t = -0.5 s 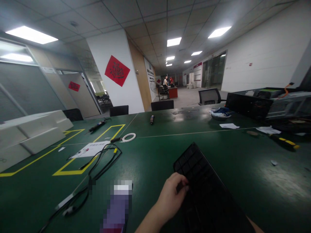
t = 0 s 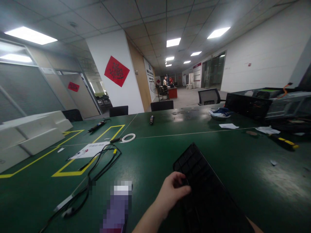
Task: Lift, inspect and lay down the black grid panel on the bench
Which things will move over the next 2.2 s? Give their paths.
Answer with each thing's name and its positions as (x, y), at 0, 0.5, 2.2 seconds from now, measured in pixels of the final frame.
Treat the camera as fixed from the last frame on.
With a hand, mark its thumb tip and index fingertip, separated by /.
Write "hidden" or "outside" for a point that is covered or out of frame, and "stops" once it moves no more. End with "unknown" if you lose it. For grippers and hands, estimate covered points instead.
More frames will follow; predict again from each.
black grid panel: (208, 197) (170, 158) (139, 155)
small black mouse-like device: hidden (198, 189) (235, 172)
left hand: (187, 190)/(184, 180) (163, 163)/(159, 161) (114, 165)/(115, 166)

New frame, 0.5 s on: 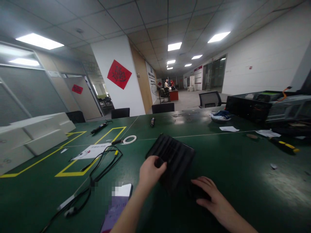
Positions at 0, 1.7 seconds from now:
black grid panel: (171, 160) (141, 156)
small black mouse-like device: (198, 192) (235, 174)
left hand: (164, 164)/(160, 162) (116, 165)/(117, 167)
right hand: (197, 198)/(192, 182) (225, 177)/(222, 165)

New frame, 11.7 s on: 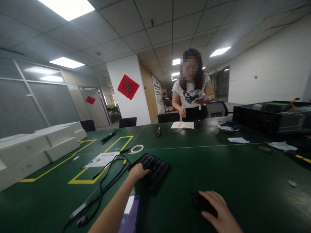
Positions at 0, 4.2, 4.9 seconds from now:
black grid panel: (150, 170) (171, 177) (150, 170)
left hand: (148, 171)/(144, 168) (165, 176)/(161, 174) (118, 191)/(126, 175)
right hand: (206, 211)/(200, 193) (202, 216)/(195, 197) (207, 211)/(199, 191)

